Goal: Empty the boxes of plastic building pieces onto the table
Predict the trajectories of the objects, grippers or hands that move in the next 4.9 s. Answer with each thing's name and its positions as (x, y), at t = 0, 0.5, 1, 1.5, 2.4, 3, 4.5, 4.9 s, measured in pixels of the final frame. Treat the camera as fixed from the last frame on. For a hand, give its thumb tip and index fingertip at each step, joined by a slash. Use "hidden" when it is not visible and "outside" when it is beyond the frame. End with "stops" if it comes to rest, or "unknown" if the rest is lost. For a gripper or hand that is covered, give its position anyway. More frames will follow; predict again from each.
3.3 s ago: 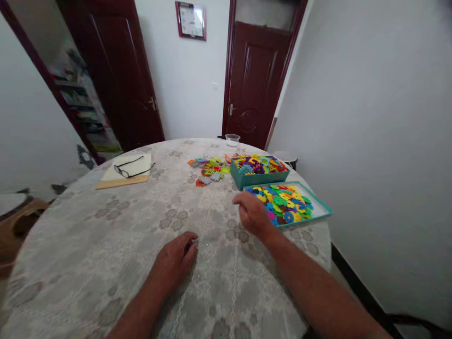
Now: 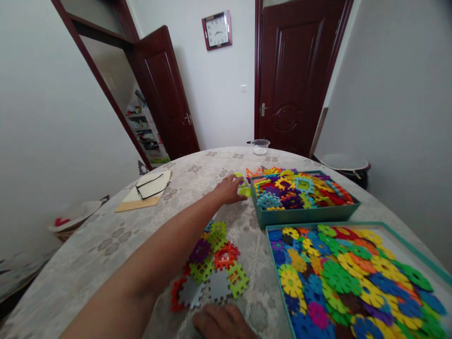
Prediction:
pile of colorful plastic pieces: (210, 266) (210, 266) (210, 266) (214, 271) (190, 292) (176, 286) (141, 316) (137, 316)
left hand: (246, 199)/(242, 178) (248, 196)/(246, 179) (245, 206)/(247, 198) (232, 249)/(240, 242) (183, 304)/(192, 273) (181, 327)/(188, 288) outside/(173, 320) outside/(192, 338)

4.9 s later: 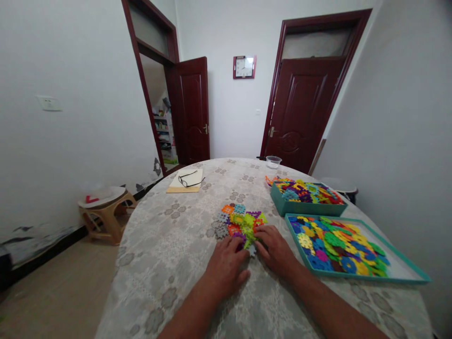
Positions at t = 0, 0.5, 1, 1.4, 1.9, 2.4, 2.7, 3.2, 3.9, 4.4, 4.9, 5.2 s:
orange plastic gear piece: hidden hidden (245, 243) (225, 232) (225, 230) (229, 232) (232, 233) (246, 250) hidden hidden hidden hidden
gray plastic piece: hidden hidden hidden hidden hidden (277, 236) (269, 229) (258, 242) (301, 201) (324, 198) (323, 201) (320, 187)
left hand: (247, 273)/(249, 257) (240, 261)/(243, 251) (246, 242)/(246, 237) (227, 230)/(225, 229) (226, 230)/(225, 224) (229, 233)/(229, 225) (236, 233)/(235, 228) (247, 243)/(249, 243) (239, 237)/(239, 240) (236, 234)/(235, 238) (233, 234)/(232, 236) (232, 233)/(232, 235)
right hand: (258, 242)/(253, 237) (266, 233)/(261, 231) (254, 248)/(249, 235) (275, 230)/(269, 225) (276, 245)/(271, 230) (281, 244)/(274, 235) (272, 231)/(268, 224) (258, 239)/(254, 234) (304, 200)/(303, 197) (327, 198)/(324, 191) (325, 198)/(323, 197) (327, 185)/(326, 185)

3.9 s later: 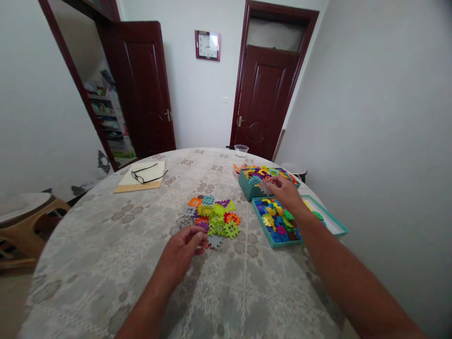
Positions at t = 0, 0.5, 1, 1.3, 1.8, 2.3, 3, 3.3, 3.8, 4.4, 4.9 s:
gray plastic piece: (265, 186) (283, 182) (282, 184) (280, 172) hidden hidden hidden hidden hidden hidden hidden
purple plastic piece: (202, 227) (202, 227) (202, 227) (202, 227) (202, 227) (202, 227) (194, 225) (193, 230) (194, 237) (195, 245) (200, 247)
lime green lattice piece: (230, 230) (230, 230) (230, 230) (230, 230) (230, 230) (224, 231) (225, 229) (222, 234) (211, 247) (202, 249) (208, 255)
left hand: (205, 233)/(206, 235) (201, 231)/(201, 234) (198, 231)/(198, 233) (197, 230)/(197, 232) (181, 232)/(184, 231) (195, 246)/(202, 229) (186, 233)/(189, 234) (185, 236)/(187, 238) (206, 242)/(209, 243) (196, 253)/(201, 247) (201, 259)/(206, 245)
right hand: (267, 185)/(267, 183) (285, 181)/(283, 176) (284, 181)/(282, 181) (285, 170)/(285, 170) (271, 177)/(270, 177) (229, 240)/(222, 226) (235, 230)/(222, 218) (228, 237)/(219, 224) (213, 251)/(209, 234) (218, 251)/(215, 233) (219, 255)/(200, 246)

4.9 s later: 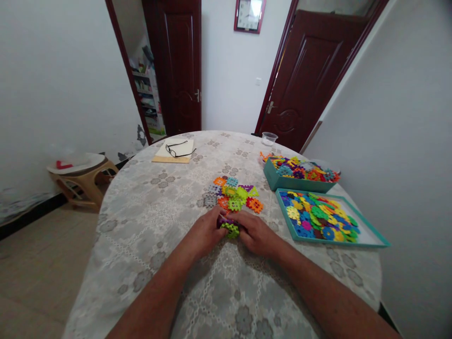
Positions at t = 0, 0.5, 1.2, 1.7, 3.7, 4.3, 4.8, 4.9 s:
orange square gear piece: (254, 204) (254, 204) (232, 219) (232, 218) hidden hidden hidden hidden
left hand: (223, 231)/(229, 220) (227, 234)/(229, 230) (222, 233)/(228, 216) (222, 232)/(230, 211) unknown
right hand: (241, 232)/(224, 219) (256, 211)/(257, 200) (243, 230)/(227, 213) (235, 234)/(226, 212) (324, 164)/(319, 159) (258, 205)/(253, 198) (254, 213)/(252, 202) (253, 211)/(251, 202)

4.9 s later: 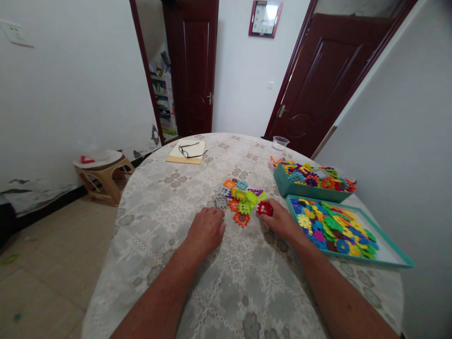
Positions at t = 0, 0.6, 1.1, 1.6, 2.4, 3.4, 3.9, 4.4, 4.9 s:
red square plastic piece: (265, 209) (247, 211) (243, 216) (241, 216) (235, 209) (222, 211) (222, 213) (224, 221) (229, 229)
orange toothed square piece: (242, 218) hidden hidden hidden hidden (237, 226) (237, 224) (240, 227) (240, 224)
left hand: (223, 226)/(224, 221) (226, 228)/(228, 221) (227, 229)/(229, 222) (226, 229)/(229, 221) (227, 232)/(230, 227) (219, 216)/(218, 220) (221, 216)/(220, 219) (221, 224)/(221, 226) (224, 232)/(227, 232)
right hand: (262, 216)/(261, 207) (245, 215)/(246, 201) (244, 212)/(244, 203) (242, 213)/(243, 209) (237, 212)/(236, 207) (244, 226)/(240, 229) (242, 226)/(242, 225) (314, 203)/(311, 201) (239, 230)/(242, 226)

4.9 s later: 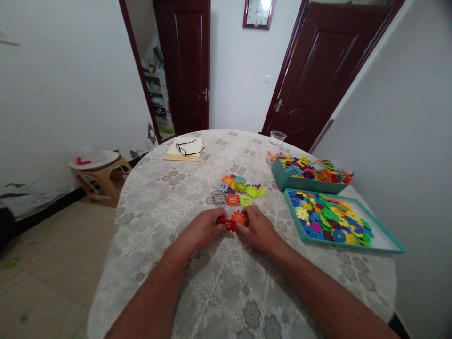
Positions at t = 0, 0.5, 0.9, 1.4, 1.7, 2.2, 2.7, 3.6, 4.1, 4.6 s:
red square plastic piece: (228, 223) (232, 224) (236, 224) (237, 225) (238, 224) (232, 229) (234, 216) (242, 222) (253, 214) (291, 169)
lime green square piece: (246, 201) (246, 201) (244, 203) (249, 209) (249, 211) (236, 219) (235, 211) (231, 221) (247, 213) hidden
left hand: (223, 227)/(226, 227) (226, 227)/(231, 223) (231, 228)/(232, 227) (232, 228)/(233, 227) (232, 228)/(234, 225) (229, 227)/(237, 215) (231, 222)/(239, 211) (226, 226)/(236, 209) (234, 224)/(239, 211) (225, 215)/(230, 210)
right hand: (238, 224)/(241, 220) (245, 223)/(233, 215) (248, 211)/(248, 208) (250, 214)/(249, 205) (252, 213)/(251, 210) (237, 231)/(233, 218) (242, 223)/(233, 209) (243, 227)/(236, 209) (252, 217)/(251, 214) (297, 158)/(300, 155)

